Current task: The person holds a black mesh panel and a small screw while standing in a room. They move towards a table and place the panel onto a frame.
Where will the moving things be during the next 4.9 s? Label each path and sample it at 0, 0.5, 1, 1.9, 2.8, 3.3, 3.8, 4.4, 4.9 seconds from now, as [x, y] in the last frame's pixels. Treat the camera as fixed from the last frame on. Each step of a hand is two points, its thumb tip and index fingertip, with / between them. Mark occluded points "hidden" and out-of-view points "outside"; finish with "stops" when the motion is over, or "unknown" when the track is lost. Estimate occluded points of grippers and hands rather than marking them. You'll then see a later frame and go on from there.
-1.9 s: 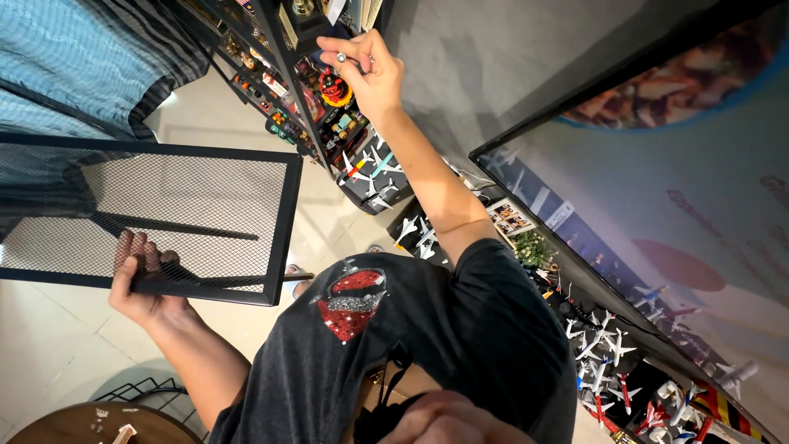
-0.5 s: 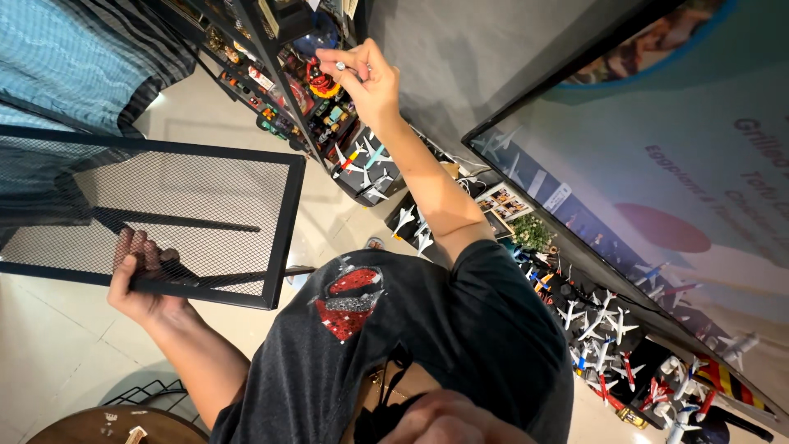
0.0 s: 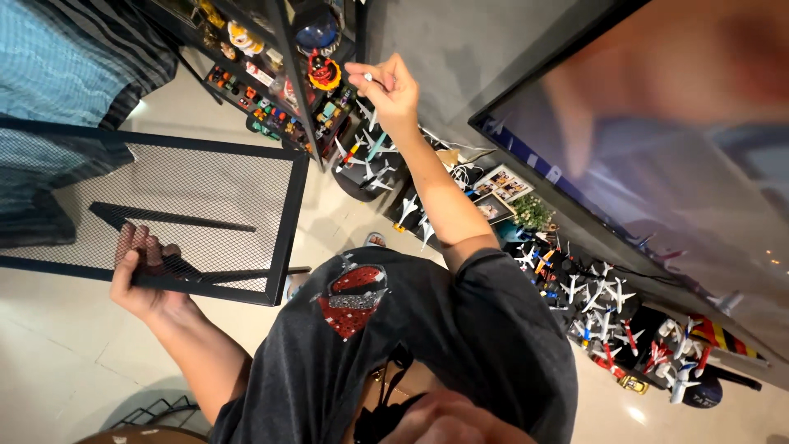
black mesh panel: [123, 210] [9, 209] outside outside outside [10, 10] [39, 22] outside outside
black U-shaped metal frame: [148, 243] [36, 249] outside outside outside [3, 49] [32, 59] outside outside
small silver screw: [369, 78] [241, 131] [178, 127] [79, 56] [105, 70] [133, 71] [147, 73] [128, 61] [111, 83]
left hand: [128, 254]/[126, 227] [11, 262]/[22, 232] outside/[0, 179] outside outside outside/[9, 56] [18, 80]/[18, 68] outside outside
right hand: [360, 77]/[384, 82] [236, 131]/[259, 134] [173, 129]/[195, 134] [73, 54]/[91, 68] [100, 66]/[113, 84] [129, 68]/[142, 84] [141, 70]/[155, 86] [123, 58]/[138, 76] [103, 79]/[119, 101]

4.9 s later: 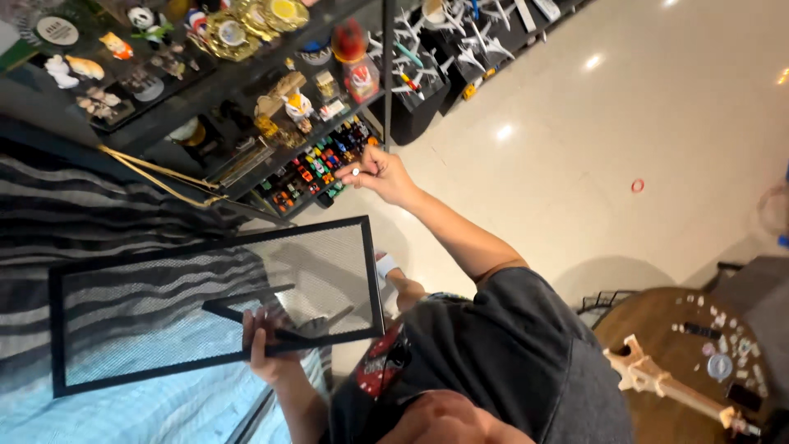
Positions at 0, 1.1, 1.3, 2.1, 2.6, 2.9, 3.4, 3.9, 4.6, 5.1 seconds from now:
black mesh panel: [219, 305] [354, 271] [434, 248] [708, 126] outside outside outside outside outside outside
black U-shaped metal frame: [256, 324] [377, 309] [440, 286] [686, 143] outside outside outside outside outside outside
small silver screw: [356, 171] [618, 253] [699, 257] outside outside outside outside outside outside outside
left hand: [256, 336]/[248, 313] [384, 323]/[377, 296] [452, 299]/[443, 271] [692, 156]/[683, 145] outside outside outside outside outside outside
right hand: [351, 177]/[375, 170] [607, 250]/[634, 262] [687, 252]/[713, 267] outside outside outside outside outside outside outside

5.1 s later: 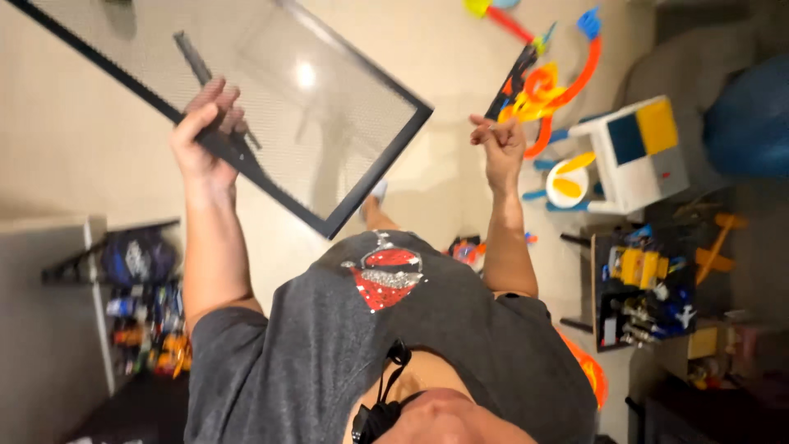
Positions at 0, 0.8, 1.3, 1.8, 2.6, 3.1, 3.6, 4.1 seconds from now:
black mesh panel: [247, 68] outside outside outside outside outside outside outside
black U-shaped metal frame: [216, 99] outside outside outside outside outside outside outside
small silver screw: [493, 128] outside outside outside hidden hidden hidden hidden
left hand: [208, 111]/[217, 86] outside outside outside outside outside outside outside
right hand: [481, 125]/[493, 134] outside outside outside outside outside outside outside

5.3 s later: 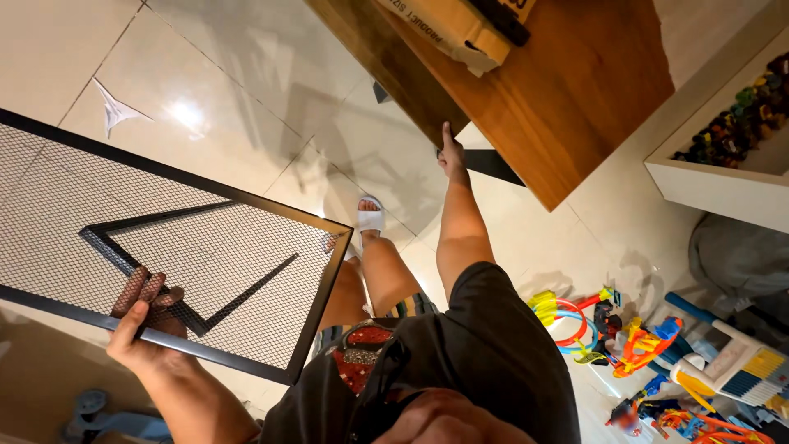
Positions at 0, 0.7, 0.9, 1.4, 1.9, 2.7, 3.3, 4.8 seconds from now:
black mesh panel: [138, 241] [120, 275] [117, 287] [102, 322] [55, 338] [323, 211] [331, 186] [526, 203]
black U-shaped metal frame: [142, 281] [130, 312] [130, 323] [122, 352] [66, 389] [233, 209] [253, 165] [154, 150]
brown wooden bench: [392, 62] [364, 74] [339, 81] [310, 96] [302, 184] stops
left hand: [140, 306]/[139, 277] [129, 336]/[130, 306] [129, 345]/[130, 317] [120, 379]/[117, 350] [70, 440]/[77, 376] [221, 239]/[245, 183] [234, 184]/[250, 127] [158, 85]/[157, 82]
right hand: [446, 118]/[441, 140] [383, 161]/[378, 171] [343, 178]/[343, 189] [306, 205]/[313, 214] [345, 206]/[335, 227] [447, 256]/[428, 233] [434, 243]/[423, 219] [590, 288]/[570, 265]

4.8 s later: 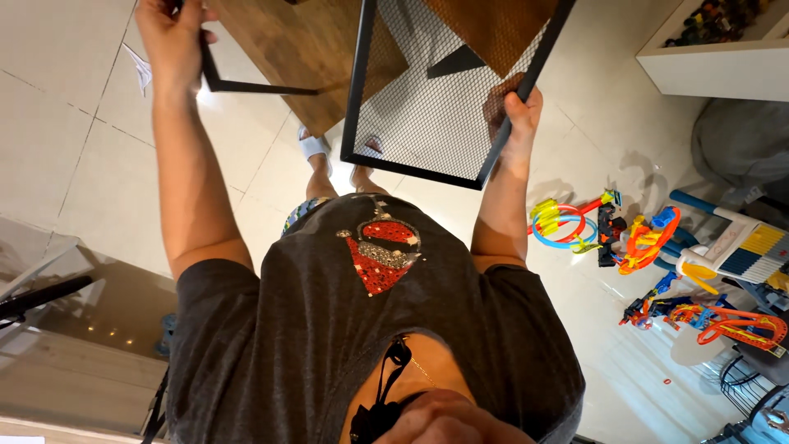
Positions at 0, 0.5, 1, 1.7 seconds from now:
black mesh panel: [462, 43] [488, 51] [548, 43] [483, 27]
black U-shaped metal frame: [203, 43] [168, 43] [249, 131] [255, 106]
left hand: outside outside/[165, 25] [280, 127]/[260, 111] [226, 78]/[253, 84]
right hand: [512, 97]/[505, 92] [537, 99]/[534, 98] [583, 98]/[579, 94] [536, 52]/[526, 45]

